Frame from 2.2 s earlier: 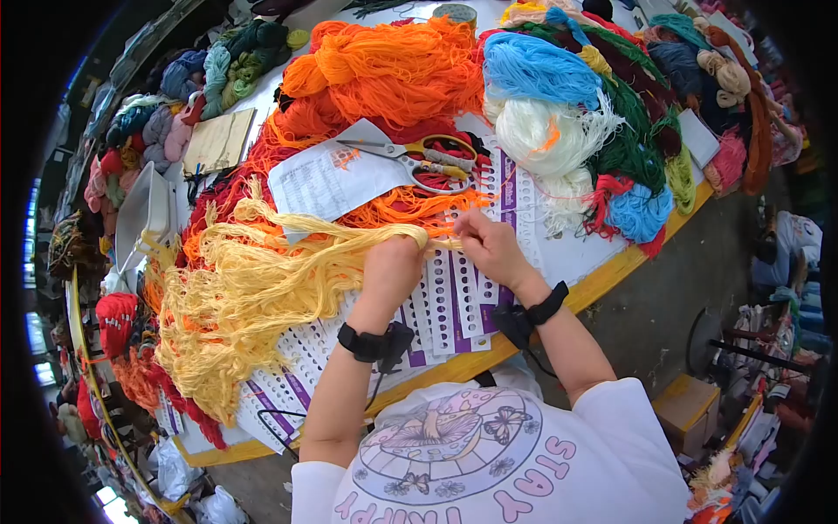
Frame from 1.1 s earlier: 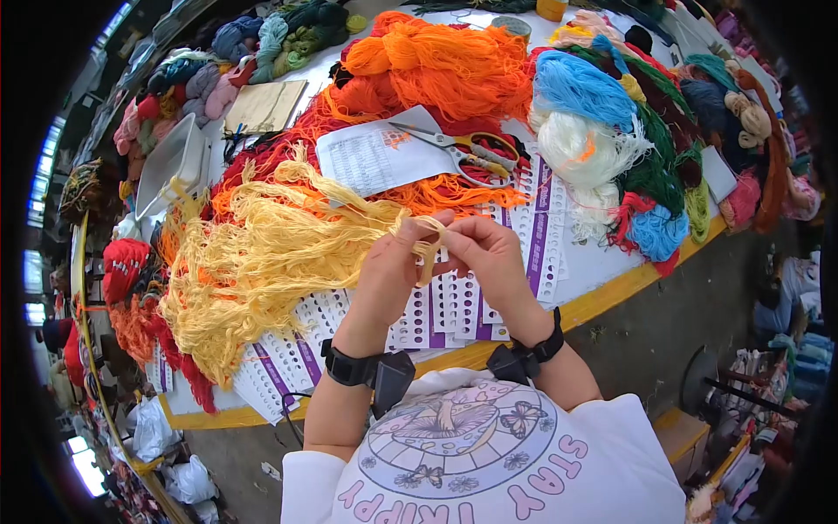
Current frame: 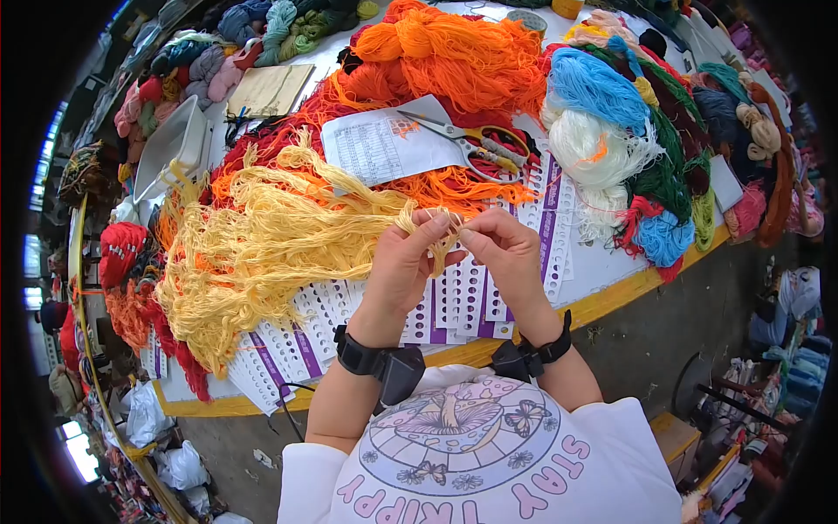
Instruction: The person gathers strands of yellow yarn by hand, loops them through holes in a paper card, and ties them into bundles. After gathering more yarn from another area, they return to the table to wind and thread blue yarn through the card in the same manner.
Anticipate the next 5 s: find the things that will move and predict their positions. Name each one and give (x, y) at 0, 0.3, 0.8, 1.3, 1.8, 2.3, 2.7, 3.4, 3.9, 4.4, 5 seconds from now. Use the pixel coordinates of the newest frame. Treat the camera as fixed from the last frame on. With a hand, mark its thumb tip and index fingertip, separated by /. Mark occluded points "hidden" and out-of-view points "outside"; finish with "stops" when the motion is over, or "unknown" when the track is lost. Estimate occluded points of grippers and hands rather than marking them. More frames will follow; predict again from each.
bunch of yellow yarn strands: (435, 228) (438, 228) (440, 229) (445, 227) (451, 235) (458, 232) (454, 221) (456, 225) (453, 222) (452, 222) (461, 223)
left hand: (440, 215)/(438, 220) (431, 214)/(446, 215) (426, 208)/(454, 215) (428, 208)/(458, 215) (406, 204)/(462, 212) (416, 204)/(465, 218) (442, 220)/(459, 222) (413, 207)/(457, 217) (436, 222)/(452, 218) (438, 220)/(454, 219) (429, 211)/(456, 220)

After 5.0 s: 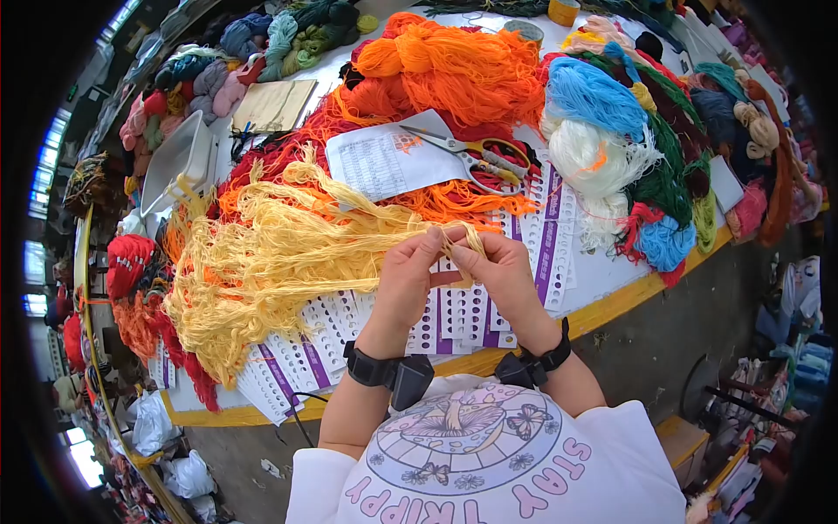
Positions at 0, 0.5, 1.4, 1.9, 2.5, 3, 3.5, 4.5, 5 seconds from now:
bunch of yellow yarn strands: (463, 237) (464, 236) (466, 234) (549, 242) (526, 244) (592, 232) (691, 315) (541, 216) (542, 208)
thin yellow yarn strand: hidden hidden hidden hidden hidden hidden (246, 360) (439, 243) (445, 232)
left hand: (432, 226)/(459, 234) (432, 227)/(456, 230) (437, 231)/(449, 245) (260, 254)/(273, 257) (507, 244)/(503, 220) (359, 222)/(368, 214) (126, 299)/(125, 294) (517, 229)/(515, 224) (528, 226)/(525, 230)
right hand: (456, 249)/(452, 249) (459, 247)/(455, 244) (479, 236)/(467, 227) (589, 246)/(577, 252) (555, 243)/(530, 249) (636, 230)/(623, 226) (771, 319)/(770, 324) (535, 219)/(529, 215) (543, 210)/(534, 210)

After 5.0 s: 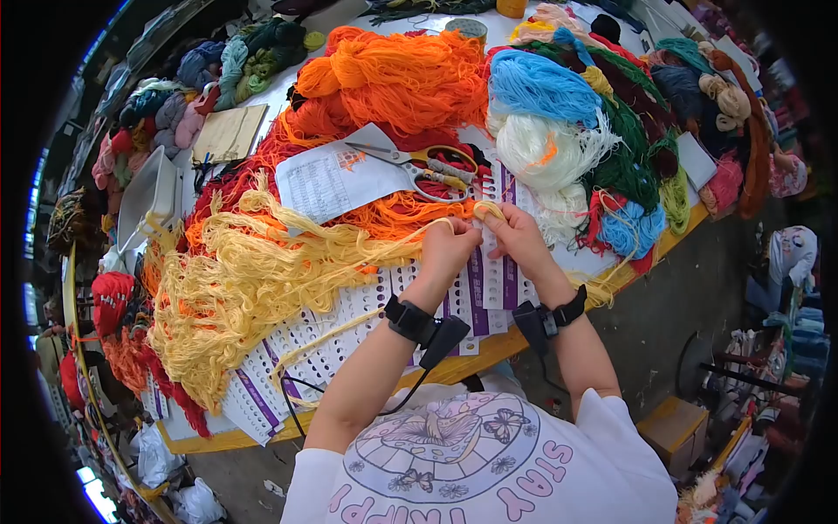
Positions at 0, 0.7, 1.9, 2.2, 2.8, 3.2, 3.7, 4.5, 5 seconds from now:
bunch of yellow yarn strands: (488, 211) (492, 207) (486, 214) (471, 223) (476, 229) (431, 220) (432, 220) (446, 224) (410, 235)
thin yellow yarn strand: (393, 246) (397, 243) (404, 235) (417, 219) (329, 335) (288, 357) (388, 214) (403, 216) (362, 220)
left hand: (477, 230)/(475, 234) (478, 230)/(474, 236) (473, 228)/(472, 235) (435, 229)/(434, 233) (487, 251)/(485, 253) (413, 193)/(424, 194) (421, 223)/(420, 211) (429, 231)/(428, 226) (387, 220)/(409, 226)
right hand: (488, 212)/(480, 214) (494, 213)/(486, 211) (494, 213)/(488, 222) (495, 212)/(487, 217) (475, 231)/(484, 222) (483, 224)/(478, 219) (477, 211)/(481, 212) (479, 231)/(478, 217) (529, 278)/(536, 260)

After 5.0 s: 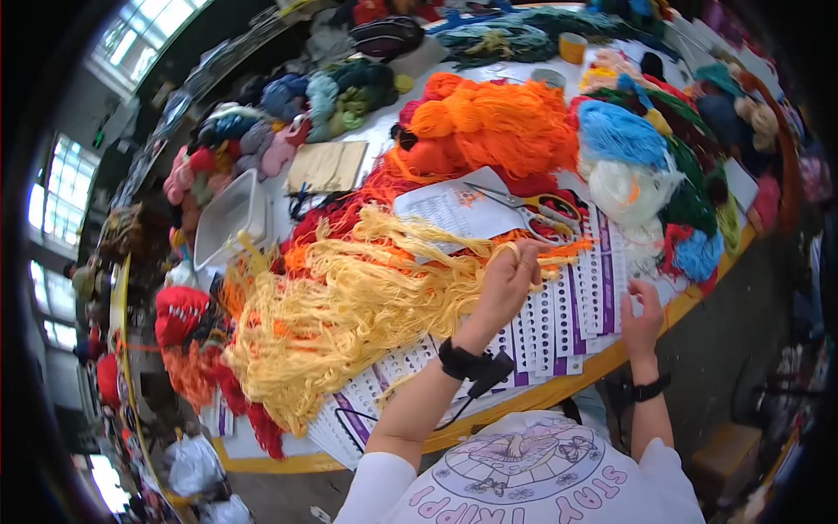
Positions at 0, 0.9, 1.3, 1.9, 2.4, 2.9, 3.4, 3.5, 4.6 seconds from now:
thin yellow yarn strand: (508, 249) (687, 380) (713, 383) (741, 492) hidden hidden hidden hidden hidden
left hand: (533, 249)/(547, 254) (694, 389)/(683, 400) (717, 406)/(715, 399) unknown
right hand: (628, 299)/(633, 283) (676, 375)/(676, 367) (697, 402)/(694, 391) (705, 514)/(695, 515) outside unknown

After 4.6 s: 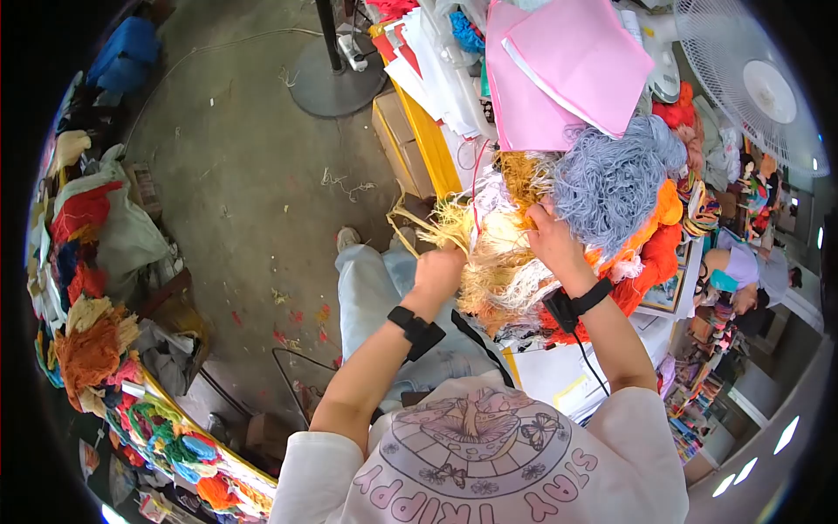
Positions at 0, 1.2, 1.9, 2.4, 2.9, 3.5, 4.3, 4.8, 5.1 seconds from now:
thin yellow yarn strand: (416, 225) (432, 190) (414, 263) (337, 267) hidden hidden outside outside hidden
yellow yarn skein: hidden hidden (467, 239) (478, 271) (367, 288) (252, 450) (217, 521) outside outside
left hand: (456, 264)/(454, 262) (500, 206)/(493, 212) (451, 293)/(439, 290) (365, 258)/(386, 252) (378, 331)/(383, 315) (215, 446)/(216, 434) (226, 521)/(221, 519) outside outside
right hand: (535, 230)/(535, 218) (540, 237)/(534, 203) (523, 223)/(513, 198) (473, 306)/(468, 285) (439, 306)/(419, 279) (221, 429)/(203, 408) outside/(210, 519) outside outside

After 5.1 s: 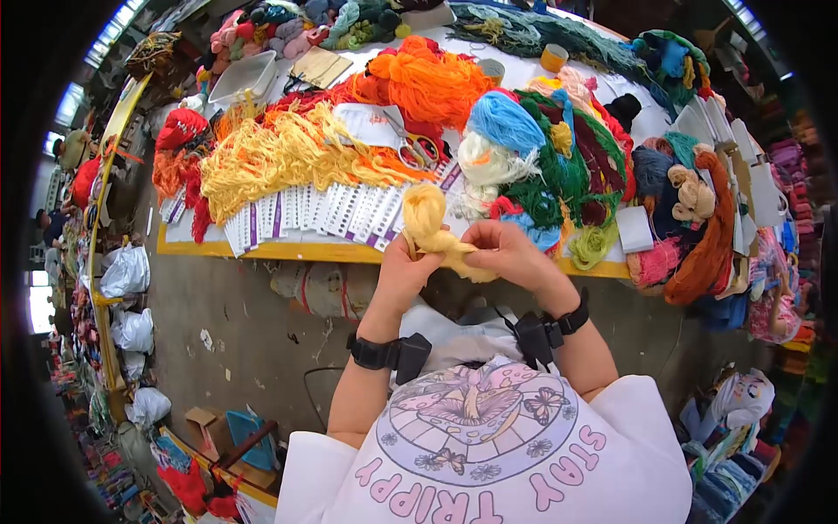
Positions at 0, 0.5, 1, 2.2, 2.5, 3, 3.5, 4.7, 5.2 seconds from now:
yellow yarn skein: (435, 233) (369, 213) (329, 213) (194, 207) (214, 180) (153, 136) (242, 197) (260, 207) (259, 204)
left hand: (440, 253)/(441, 234) (355, 219)/(365, 224) (314, 208)/(335, 208) (219, 193)/(244, 181) (194, 243)/(236, 246) (106, 113)/(129, 88) (214, 161)/(254, 151) (253, 181)/(272, 183) (259, 186)/(280, 179)
right hand: (463, 255)/(464, 252) (394, 204)/(392, 220) (350, 185)/(344, 207) (185, 211)/(203, 188) (218, 124)/(236, 107) (399, 240)/(402, 241) (302, 193)/(305, 186) (279, 197)/(283, 199) (272, 199)/(276, 200)

